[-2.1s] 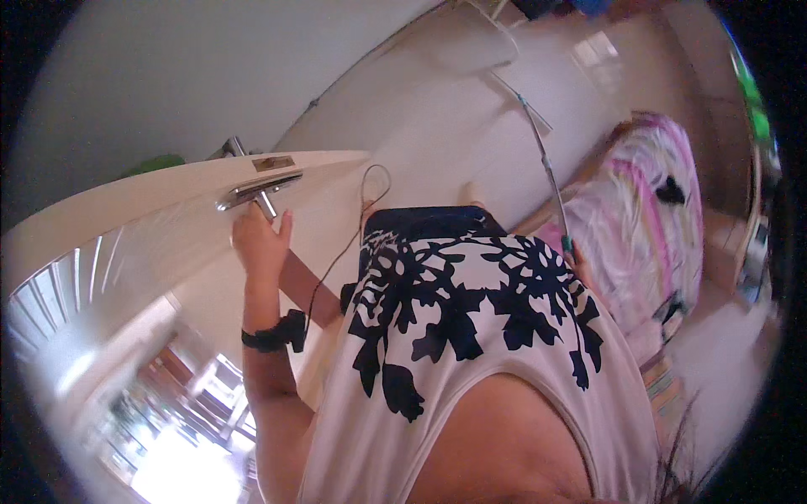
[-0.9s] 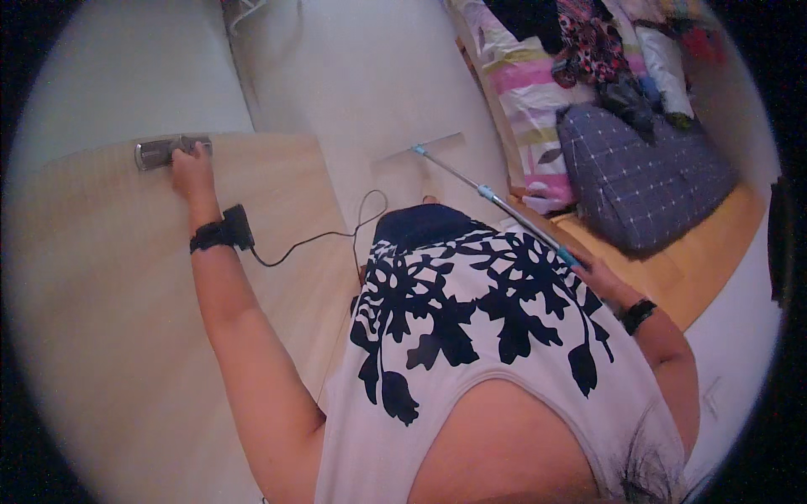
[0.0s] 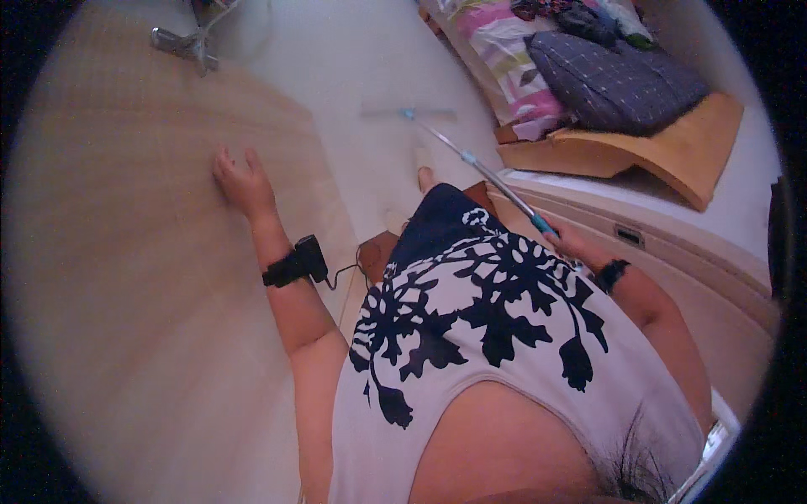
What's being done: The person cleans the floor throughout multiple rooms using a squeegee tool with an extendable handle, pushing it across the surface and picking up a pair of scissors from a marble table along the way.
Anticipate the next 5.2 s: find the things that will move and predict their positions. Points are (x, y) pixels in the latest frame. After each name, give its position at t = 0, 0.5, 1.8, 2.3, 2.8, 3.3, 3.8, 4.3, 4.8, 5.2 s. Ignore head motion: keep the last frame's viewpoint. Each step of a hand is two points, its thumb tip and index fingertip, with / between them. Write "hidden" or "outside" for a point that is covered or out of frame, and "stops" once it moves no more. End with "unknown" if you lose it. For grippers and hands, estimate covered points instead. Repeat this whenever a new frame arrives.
metal floor squeegee with teal grip: (468, 157) (457, 162) (476, 148) (440, 169) (442, 65) (470, 72) (474, 132) (452, 193) (437, 154) (437, 207)
light wooden door with metal handle: (158, 227) (182, 261) (196, 268) (193, 268) (479, 252) stops
left hand: (249, 149)/(224, 150) (284, 226)/(267, 221) (260, 224)/(247, 223) (278, 218)/(267, 215) (308, 232)/(301, 227) (307, 223)/(301, 217) (300, 239)/(296, 233) (298, 259)/(293, 256) (308, 252)/(303, 249) (319, 277)/(315, 275)
right hand: (544, 236)/(540, 216) (543, 232)/(541, 214) (541, 227)/(539, 215) (539, 240)/(533, 224) (487, 127)/(489, 117) (510, 143)/(511, 128) (538, 213)/(538, 197) (554, 250)/(549, 233) (520, 217)/(515, 198) (554, 234)/(545, 214)

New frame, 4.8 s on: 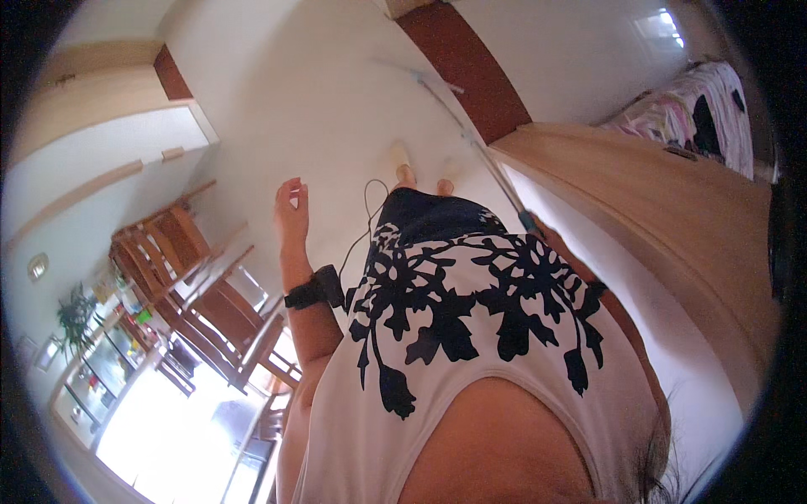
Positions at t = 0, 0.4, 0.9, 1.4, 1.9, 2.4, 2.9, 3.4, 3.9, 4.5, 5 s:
metal floor squeegee with teal grip: (468, 134) (450, 184) (497, 55) (455, 178) (493, 37) (443, 51) (422, 186) (360, 26) (447, 107) (334, 44) (386, 60)
left hand: (305, 187)/(300, 182) (306, 219)/(301, 216) (323, 241)/(318, 238) (332, 239)/(327, 237) (359, 275)/(354, 273) (380, 280)/(374, 278) (368, 269)/(361, 266) (401, 277)/(395, 275) (407, 274)/(401, 273) (419, 282)/(413, 281) (424, 281)/(417, 280)
right hand: (528, 220)/(527, 201) (559, 246)/(555, 225) (545, 134)/(547, 116) (564, 231)/(555, 211) (530, 64)/(527, 62) (509, 106)/(504, 89) (523, 192)/(510, 178) (434, 48)/(427, 35) (565, 155)/(555, 136) (430, 45)/(422, 39) (503, 86)/(490, 69)

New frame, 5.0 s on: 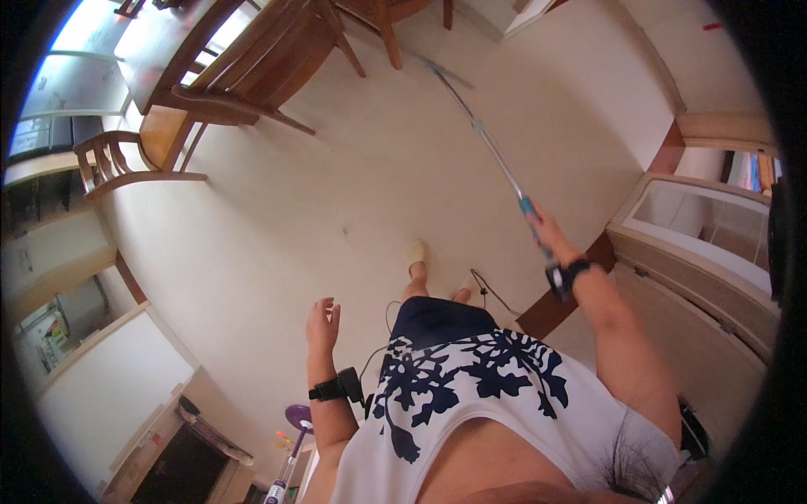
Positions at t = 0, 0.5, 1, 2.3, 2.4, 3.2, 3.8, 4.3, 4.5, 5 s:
metal floor squeegee with teal grip: (477, 126) (463, 224) (437, 134) (573, 163) (567, 164) (426, 244) (537, 126) (440, 214) (415, 246) (464, 231)
right hand: (529, 218)/(530, 201) (544, 312)/(542, 293) (490, 237)/(491, 217) (558, 215)/(563, 209) (551, 219)/(556, 211) (492, 328)/(489, 311) (539, 180)/(540, 173) (482, 303)/(483, 284) (467, 327)/(468, 307) (503, 338)/(504, 320)

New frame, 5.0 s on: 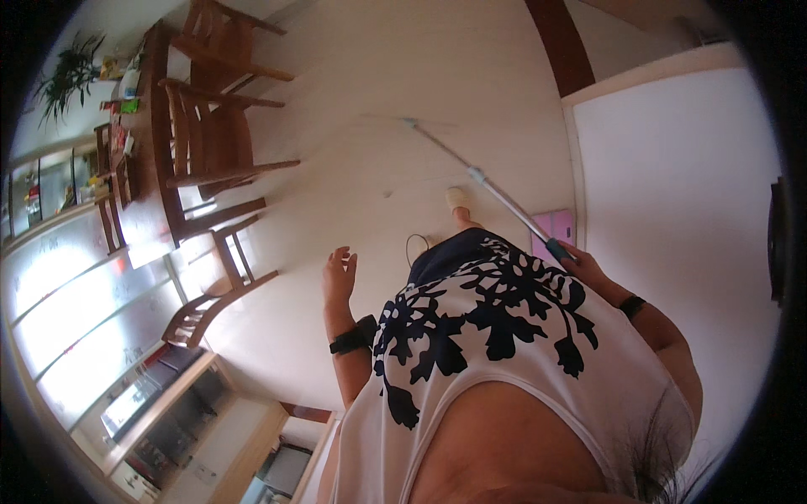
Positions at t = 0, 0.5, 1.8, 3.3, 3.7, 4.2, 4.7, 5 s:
metal floor squeegee with teal grip: (475, 174) (541, 127) (536, 147) (449, 217) (502, 91) (470, 109) (400, 155) (445, 133)
left hand: (353, 257)/(347, 250) (354, 259)/(348, 251) (319, 253)/(314, 248) (334, 254)/(328, 246) (336, 252)/(330, 244) (338, 249)/(332, 241) (339, 262)/(333, 256) (339, 256)/(332, 249)
right hand: (562, 261)/(557, 242) (563, 196)/(563, 185) (546, 212)/(547, 202) (530, 283)/(525, 268) (531, 168)/(531, 157) (495, 198)/(500, 180) (476, 217)/(470, 201) (513, 217)/(509, 201)

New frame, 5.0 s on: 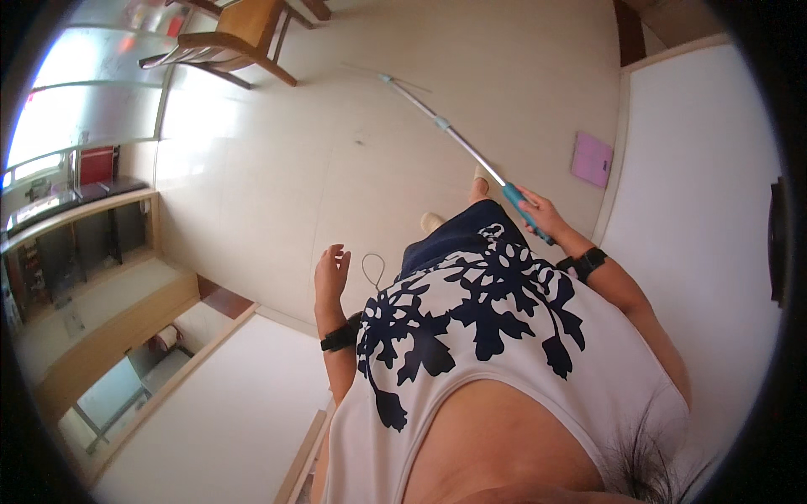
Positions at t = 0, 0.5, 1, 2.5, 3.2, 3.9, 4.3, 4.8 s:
metal floor squeegee with teal grip: (443, 123) (522, 124) (406, 168) (503, 100) (373, 170) (456, 134) (495, 136) (354, 213)
left hand: (346, 254)/(339, 248) (348, 251)/(342, 244) (340, 244)/(333, 237) (454, 180)/(467, 208) (349, 373)/(394, 380) (342, 300)/(377, 321) (404, 249)/(422, 275) (334, 378)/(377, 389)
right hand: (519, 204)/(514, 187) (541, 193)/(546, 182) (489, 223)/(483, 203) (487, 127)/(481, 136) (380, 224)/(397, 209) (442, 177)/(451, 179) (475, 173)/(474, 180) (349, 259)/(357, 262)

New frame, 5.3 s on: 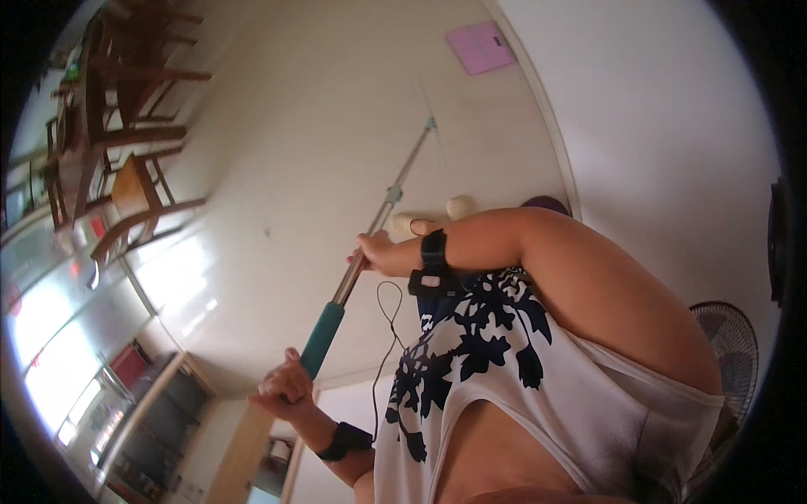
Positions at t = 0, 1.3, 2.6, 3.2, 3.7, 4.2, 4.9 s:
metal floor squeegee with teal grip: (393, 194) (435, 162) (405, 196) (446, 192) (419, 201) (388, 198) (368, 240)
left hand: (247, 397)/(292, 399) (322, 290)/(349, 319) (312, 344)/(341, 367) (332, 314)/(356, 334) (302, 341)/(338, 357) (320, 375)/(361, 377) (349, 433)/(387, 425)
right hand: (357, 239)/(360, 244) (402, 189)/(411, 194) (372, 233)/(373, 241) (413, 218)/(413, 224) (387, 227)/(388, 232) (376, 229)/(379, 233) (376, 278)/(380, 282)

